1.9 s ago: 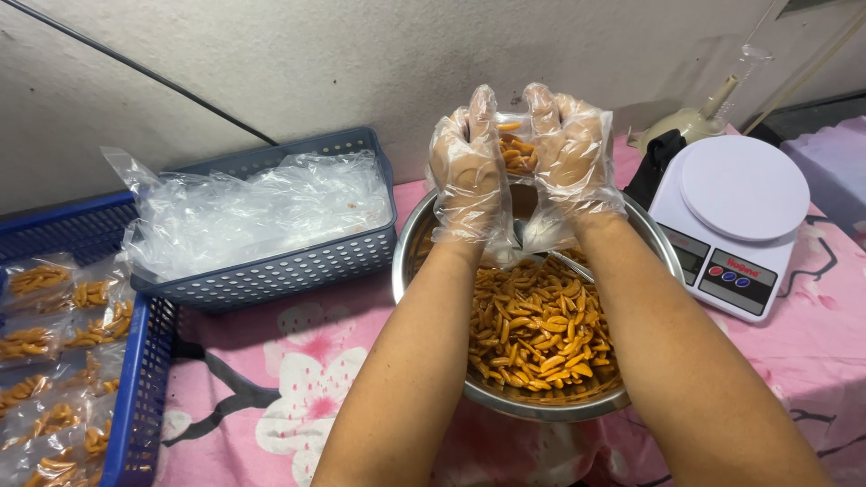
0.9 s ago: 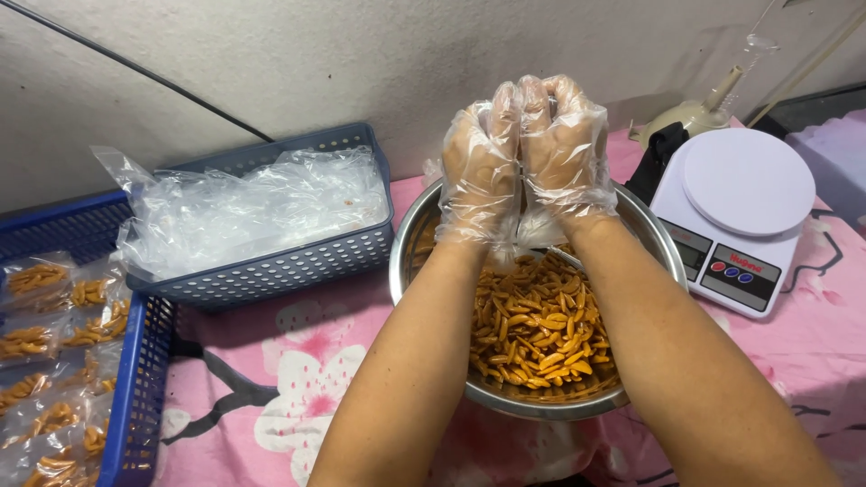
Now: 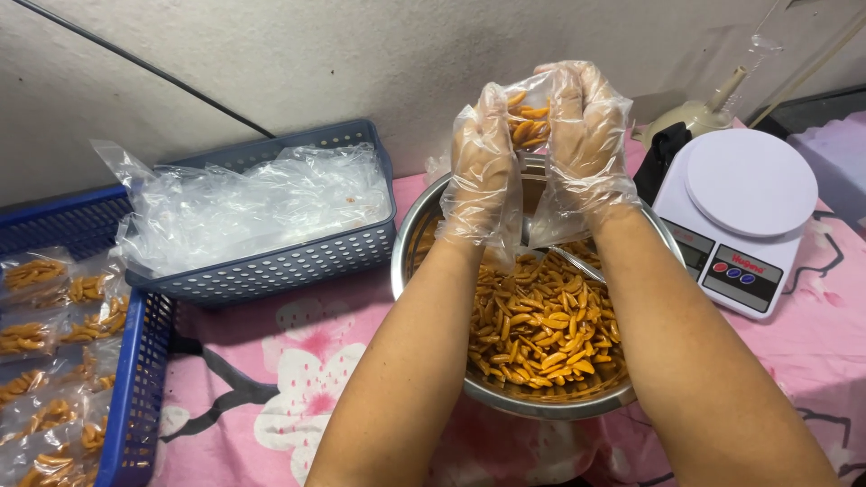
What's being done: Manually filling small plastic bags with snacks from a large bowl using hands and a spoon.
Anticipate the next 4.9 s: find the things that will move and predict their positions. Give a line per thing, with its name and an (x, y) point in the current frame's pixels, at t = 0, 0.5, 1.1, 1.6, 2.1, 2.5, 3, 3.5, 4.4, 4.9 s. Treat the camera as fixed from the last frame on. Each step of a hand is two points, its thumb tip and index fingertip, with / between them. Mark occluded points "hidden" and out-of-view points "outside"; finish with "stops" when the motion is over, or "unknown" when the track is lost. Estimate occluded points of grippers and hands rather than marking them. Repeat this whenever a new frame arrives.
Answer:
small clear bag filled with orange snacks: (528, 119) (529, 131) (398, 121) (152, 166) outside outside (38, 237) (67, 243) (75, 253) (82, 250)
left hand: (493, 89)/(521, 119) (503, 104)/(518, 106) (396, 80)/(413, 117) (271, 126)/(267, 90) outside/(57, 180) (12, 163)/(63, 192) (95, 211)/(114, 226) (117, 230)/(121, 234) (132, 245)/(132, 234) (141, 246)/(148, 234)
right hand: (569, 68)/(550, 79) (569, 87)/(568, 84) (423, 74)/(428, 73) (230, 135)/(244, 143) (85, 157)/(106, 159) (39, 165)/(72, 172) (44, 137)/(77, 143) (12, 149)/(33, 149) (61, 162)/(64, 153) (64, 171)/(64, 161)

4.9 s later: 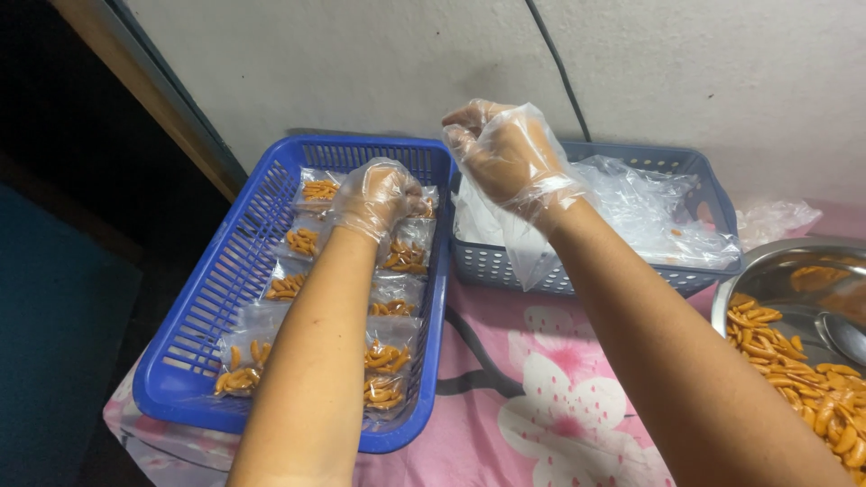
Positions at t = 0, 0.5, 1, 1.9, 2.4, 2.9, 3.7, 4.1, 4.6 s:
small clear bag filled with orange snacks: (424, 204) (377, 213) (375, 217) (450, 219) stops
left hand: (414, 205)/(419, 196) (376, 197)/(386, 196) (357, 196)/(376, 191) (565, 94)/(581, 65) (740, 224)/(779, 203) (798, 251)/(789, 253) outside outside outside
right hand: (448, 134)/(443, 123) (392, 198)/(394, 188) (408, 217)/(407, 214) (579, 112)/(608, 157) (747, 145)/(718, 157) (750, 122)/(743, 115) outside outside outside

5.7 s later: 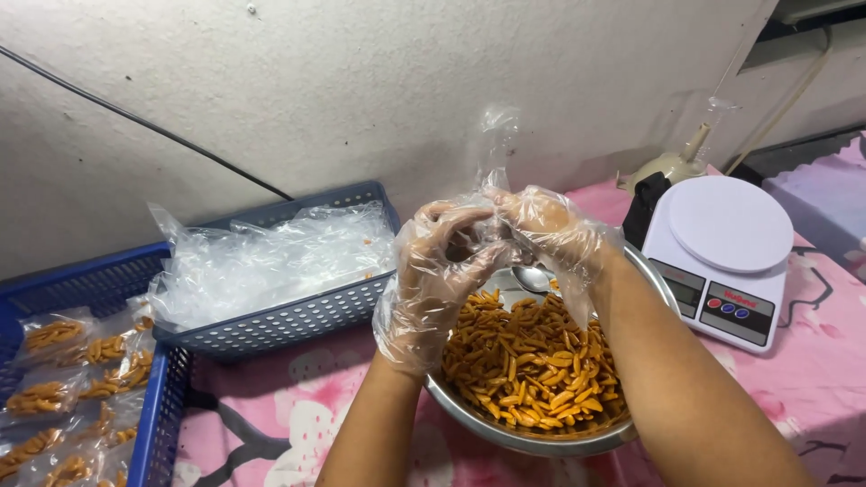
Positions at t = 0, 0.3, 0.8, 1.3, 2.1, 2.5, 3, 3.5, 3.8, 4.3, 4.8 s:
empty clear plastic bag: (494, 176) (494, 181) (483, 199) (470, 210) (460, 221) (463, 222) (464, 214) (472, 215) (468, 218) (465, 217) (458, 217)
left hand: (511, 257)/(490, 201) (492, 236)/(484, 214) (458, 216)/(453, 219) (444, 207)/(443, 212) (462, 217)/(468, 214) (481, 233)/(459, 230) (476, 222)/(481, 212) (468, 225)/(463, 221) (468, 222)/(455, 215) (455, 226)/(446, 220) (442, 254)/(445, 224)
right hand: (510, 198)/(508, 226) (495, 184)/(502, 224) (481, 171)/(495, 167) (473, 228)/(465, 205) (466, 231)/(451, 214) (467, 218)/(465, 208) (469, 216)/(467, 213) (503, 218)/(488, 228) (460, 232)/(456, 218) (479, 216)/(470, 229) (451, 238)/(457, 228)

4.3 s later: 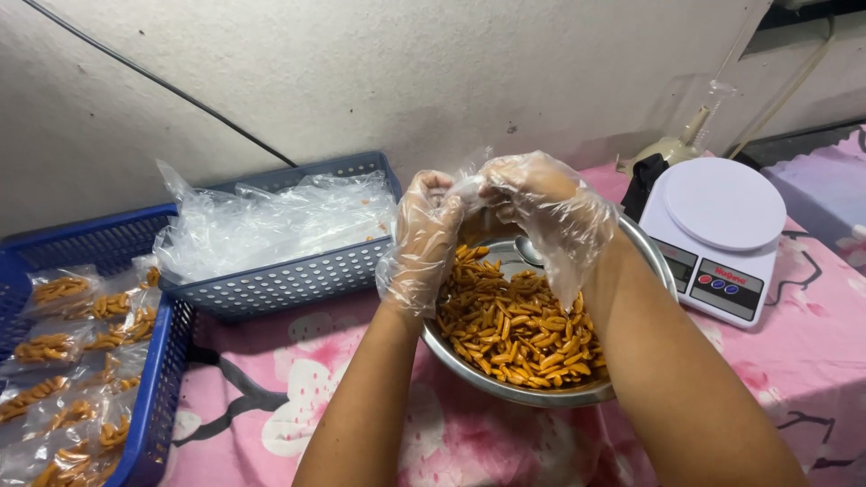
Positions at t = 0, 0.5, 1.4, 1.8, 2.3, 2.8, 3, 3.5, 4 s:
empty clear plastic bag: (470, 184) (463, 182) (473, 165) (472, 169) (475, 175) (473, 191) (480, 185) (468, 159) (456, 166)
left hand: (459, 194)/(451, 188) (446, 221)/(450, 191) (473, 184)/(453, 179) (476, 190)/(459, 168) (471, 175)/(465, 177) (498, 206)/(485, 204) (481, 206)/(481, 207) (447, 195)/(423, 182) (463, 183)/(461, 179)
right hand: (483, 183)/(475, 195) (456, 198)/(462, 190) (481, 204)/(483, 195) (481, 200)/(489, 185) (466, 190)/(489, 185) (475, 194)/(478, 196) (497, 188)/(493, 189) (461, 182)/(476, 184) (462, 170)/(468, 168)

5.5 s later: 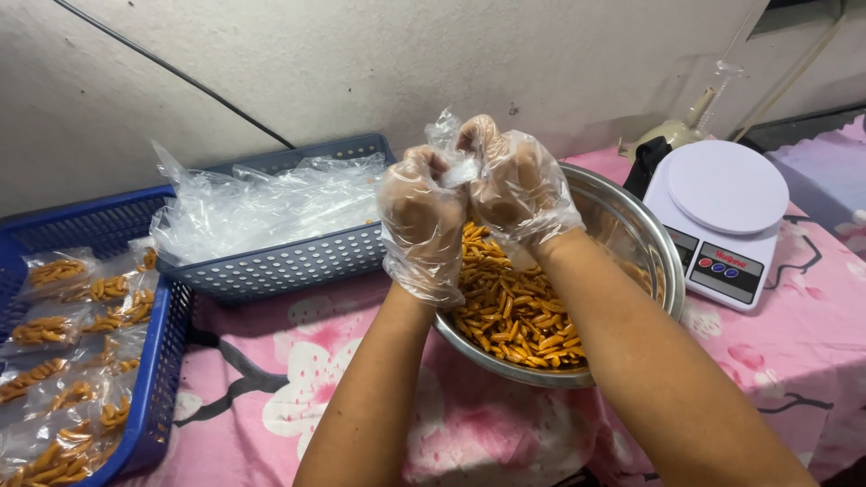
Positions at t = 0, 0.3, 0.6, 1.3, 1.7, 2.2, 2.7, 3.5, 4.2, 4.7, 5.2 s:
empty clear plastic bag: (453, 153) (442, 147) (463, 154) (457, 166) (463, 166) (473, 168) (471, 166) (466, 159) (480, 157) (471, 169) (463, 176)
left hand: (457, 168)/(448, 169) (445, 174)/(435, 171) (398, 192)/(449, 173) (454, 174)/(435, 146) (463, 167)/(436, 154) (476, 183)/(458, 187) (464, 175)/(449, 173) (441, 159)/(436, 147) (447, 151)/(441, 135) (478, 168)/(458, 155) (458, 172)/(461, 168)
right hand: (487, 171)/(498, 183) (470, 169)/(456, 146) (487, 150)/(470, 132) (474, 160)/(473, 147) (459, 184)/(464, 152) (480, 150)/(489, 142) (480, 163)/(481, 155) (479, 171)/(484, 180) (481, 164)/(476, 162) (479, 190)/(487, 195) (469, 220)/(476, 213)

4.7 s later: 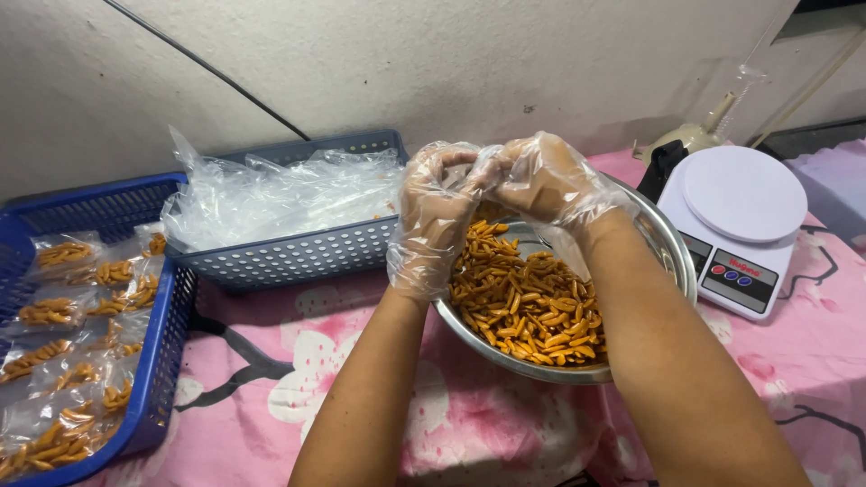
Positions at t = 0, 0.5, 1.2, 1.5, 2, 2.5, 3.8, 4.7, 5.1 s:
empty clear plastic bag: (484, 165) (477, 171) (483, 141) (489, 133) (473, 156) (461, 155) (480, 170) (488, 169) (504, 184)
left hand: (492, 164)/(472, 150) (473, 165)/(475, 162) (452, 149)/(459, 150) (464, 151)/(439, 130) (473, 156)/(463, 141) (470, 167)/(455, 167) (474, 177)/(465, 171) (475, 171)/(460, 137) (512, 209)/(492, 125)
right hand: (491, 187)/(499, 192) (480, 216)/(487, 210) (484, 183)/(475, 174) (513, 164)/(508, 162) (499, 169)/(502, 165) (479, 162)/(483, 147) (488, 160)/(494, 158) (507, 158)/(497, 143) (511, 160)/(508, 146)

